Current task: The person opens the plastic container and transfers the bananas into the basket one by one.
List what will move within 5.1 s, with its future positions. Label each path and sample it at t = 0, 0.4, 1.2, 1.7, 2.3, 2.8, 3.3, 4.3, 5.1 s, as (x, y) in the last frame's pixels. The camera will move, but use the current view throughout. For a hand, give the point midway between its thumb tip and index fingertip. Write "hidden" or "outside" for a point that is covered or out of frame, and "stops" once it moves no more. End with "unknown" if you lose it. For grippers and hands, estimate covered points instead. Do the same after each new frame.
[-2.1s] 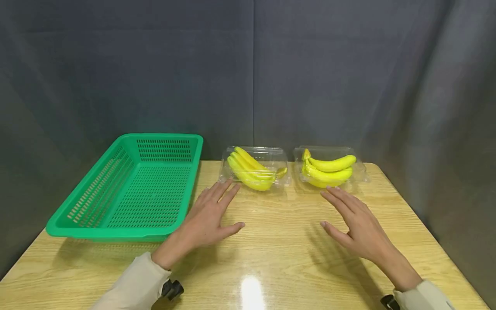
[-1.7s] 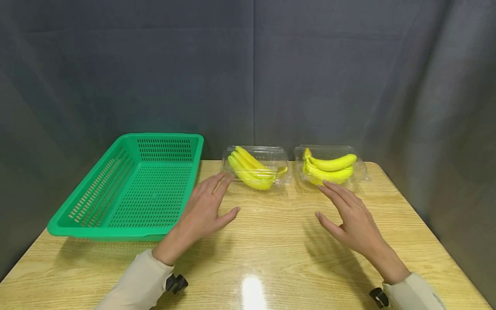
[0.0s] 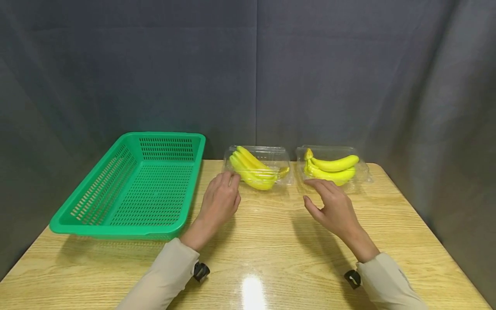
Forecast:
right hand: (303, 188) (299, 186) (294, 184) stops

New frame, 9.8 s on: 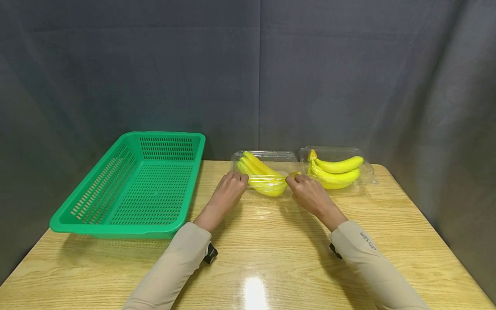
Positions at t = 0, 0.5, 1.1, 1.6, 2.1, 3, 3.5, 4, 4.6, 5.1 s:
left hand: (241, 179) (241, 179) (241, 179) (242, 179) (242, 180) (243, 179) (242, 178) (243, 176) (242, 168) (242, 163)
right hand: (294, 184) (295, 186) (296, 185) (296, 181) (298, 182) (296, 182) (298, 178) (298, 177) (300, 172) (303, 167)

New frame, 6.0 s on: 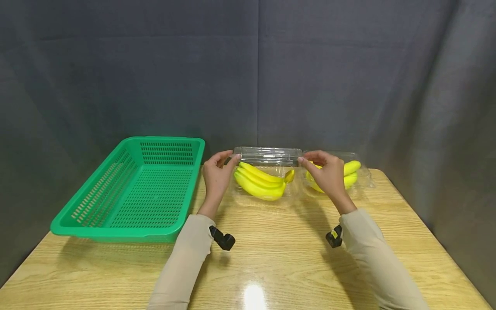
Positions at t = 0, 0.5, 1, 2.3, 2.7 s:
left hand: (238, 153) (236, 146) (237, 142) (235, 133) (235, 131)
right hand: (300, 159) (299, 151) (302, 145) (304, 136) (304, 135)

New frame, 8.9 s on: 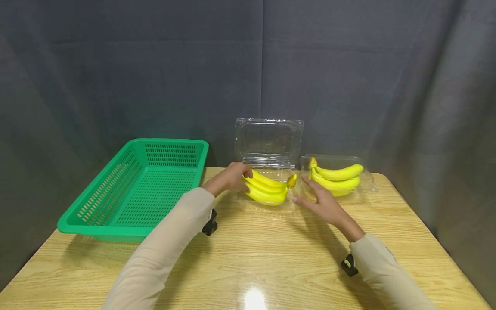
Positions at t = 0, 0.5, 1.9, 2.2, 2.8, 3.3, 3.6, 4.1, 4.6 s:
bunch of yellow bananas: (265, 188) (265, 188) (269, 188) (269, 188) (270, 188) (270, 186) (268, 181) (266, 175) (262, 167)
left hand: (251, 183) (246, 183) (249, 185) (250, 184) (250, 183) (251, 179) (250, 176) (247, 172) (243, 168)

